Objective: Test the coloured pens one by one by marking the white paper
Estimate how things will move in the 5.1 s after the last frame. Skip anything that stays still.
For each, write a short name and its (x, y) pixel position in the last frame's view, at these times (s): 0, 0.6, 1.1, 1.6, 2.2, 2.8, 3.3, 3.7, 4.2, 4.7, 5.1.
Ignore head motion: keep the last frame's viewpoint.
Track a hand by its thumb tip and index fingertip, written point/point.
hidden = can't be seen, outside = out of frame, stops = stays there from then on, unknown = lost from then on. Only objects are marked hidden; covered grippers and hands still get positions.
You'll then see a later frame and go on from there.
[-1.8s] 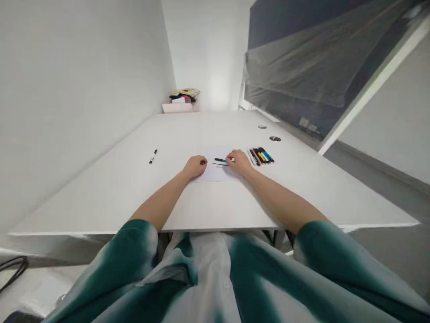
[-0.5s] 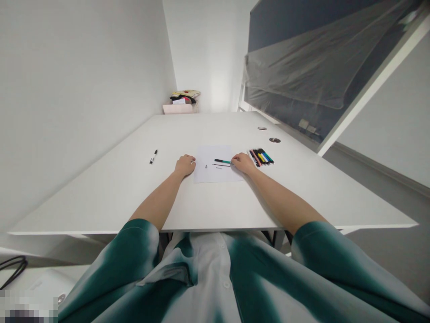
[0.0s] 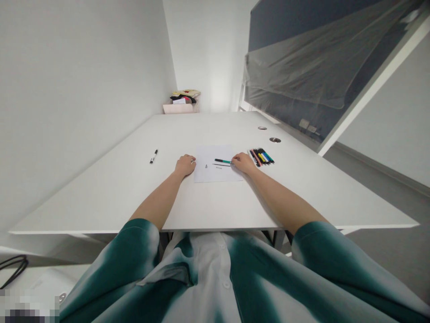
small pen tip cone: (206, 166) (206, 166) hidden hidden hidden hidden hidden hidden (205, 165) (208, 177) (211, 172)
left hand: (194, 162)/(195, 160) (194, 162)/(195, 157) (216, 169)/(218, 168) (214, 169)/(215, 170) (205, 164)/(206, 164) (206, 164)/(207, 165) (209, 165)/(210, 166) (210, 164)/(213, 164) (203, 167)/(206, 166) (205, 165)/(205, 166) (213, 175)/(215, 171)
right hand: (233, 160)/(231, 161) (233, 160)/(232, 160) (223, 165)/(222, 165) (222, 166)/(221, 166) (225, 164)/(222, 165) (224, 164)/(222, 165) (223, 165)/(220, 167) (221, 166)/(218, 168) (223, 167)/(218, 168) (224, 165)/(219, 166) (225, 164)/(220, 165)

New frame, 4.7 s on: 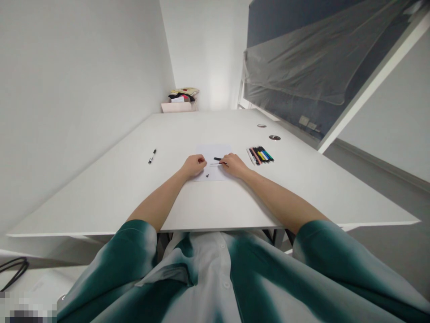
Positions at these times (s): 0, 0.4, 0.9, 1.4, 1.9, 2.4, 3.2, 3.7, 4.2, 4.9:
thin ink refill: (216, 163) (217, 162) (218, 162) (216, 162) (215, 163) (215, 164) (215, 164) (214, 162) (206, 156) (203, 157)
small pen tip cone: (208, 176) (210, 171) (211, 166) (208, 162) (208, 163) (209, 164) (210, 164) (209, 162) (200, 158) (198, 158)
left hand: (204, 163)/(205, 165) (212, 173)/(215, 170) (211, 168)/(212, 168) (208, 164)/(208, 164) (208, 165)/(208, 165) (208, 165)/(210, 166) (210, 166)/(212, 164) (208, 164)/(211, 164) (200, 158)/(201, 160) (198, 160)/(199, 161)
right hand: (223, 163)/(219, 165) (224, 163)/(220, 163) (225, 162)/(221, 163) (224, 163)/(219, 163) (222, 164)/(218, 164) (221, 164)/(218, 165) (220, 164)/(216, 166) (219, 164)/(216, 164) (226, 161)/(223, 158) (230, 159)/(226, 158)

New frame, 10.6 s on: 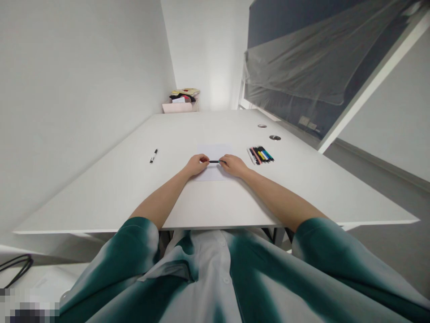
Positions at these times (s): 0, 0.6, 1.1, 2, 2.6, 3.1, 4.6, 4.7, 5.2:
green pen with black grip: (219, 161) (220, 161) (220, 161) (220, 157) (222, 153) (230, 153) (239, 150) (236, 150) (223, 156)
right hand: (220, 163)/(218, 163) (221, 164)/(219, 162) (221, 163)/(219, 161) (225, 153)/(227, 154) (235, 142)/(223, 147) (218, 156)/(219, 159) (230, 155)/(228, 157) (226, 156)/(225, 157) (223, 153)/(223, 155)

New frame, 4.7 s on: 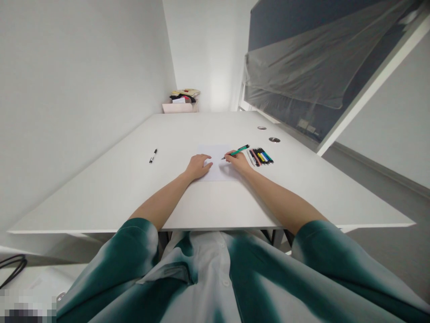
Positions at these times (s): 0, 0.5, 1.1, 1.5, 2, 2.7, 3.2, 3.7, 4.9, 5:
green pen with black grip: (236, 152) (223, 157) (220, 156) (218, 156) (215, 167) (246, 154) (248, 154) hidden hidden (249, 157)
black and white pen: (153, 156) (153, 156) (153, 156) (153, 156) (153, 156) (153, 156) (153, 156) (153, 156) (178, 154) (187, 158)
left hand: (211, 164)/(211, 159) (210, 164)/(212, 164) (206, 164)/(208, 163) (204, 161)/(206, 161) (204, 163)/(207, 162) (202, 160)/(203, 150) (202, 160)/(203, 152) (193, 158)/(192, 155) (176, 159)/(178, 154) (186, 159)/(190, 159)
right hand: (226, 157)/(225, 158) (223, 154)/(223, 156) (231, 151)/(228, 152) (231, 151)/(229, 154) (216, 172)/(212, 169) (246, 158)/(247, 156) (249, 158)/(249, 156) (240, 155)/(240, 154) (232, 159)/(230, 160) (230, 160)/(228, 161)

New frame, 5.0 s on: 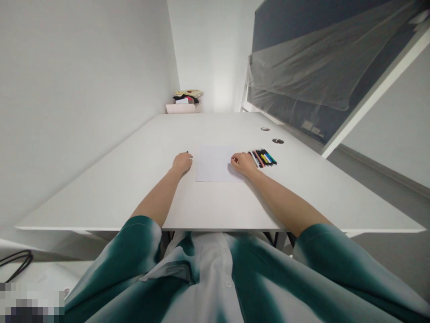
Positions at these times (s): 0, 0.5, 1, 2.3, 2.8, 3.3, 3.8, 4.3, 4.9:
black and white pen: (190, 158) (196, 165) (212, 162) (217, 159) stops
left hand: (189, 159)/(192, 159) (192, 165)/(196, 165) (207, 164)/(210, 163) (207, 160)/(205, 159) stops
right hand: (233, 161)/(231, 162) (228, 163)/(226, 165) (224, 161)/(221, 156) (229, 161)/(232, 159) (231, 161)/(232, 160) (231, 160)/(232, 160) stops

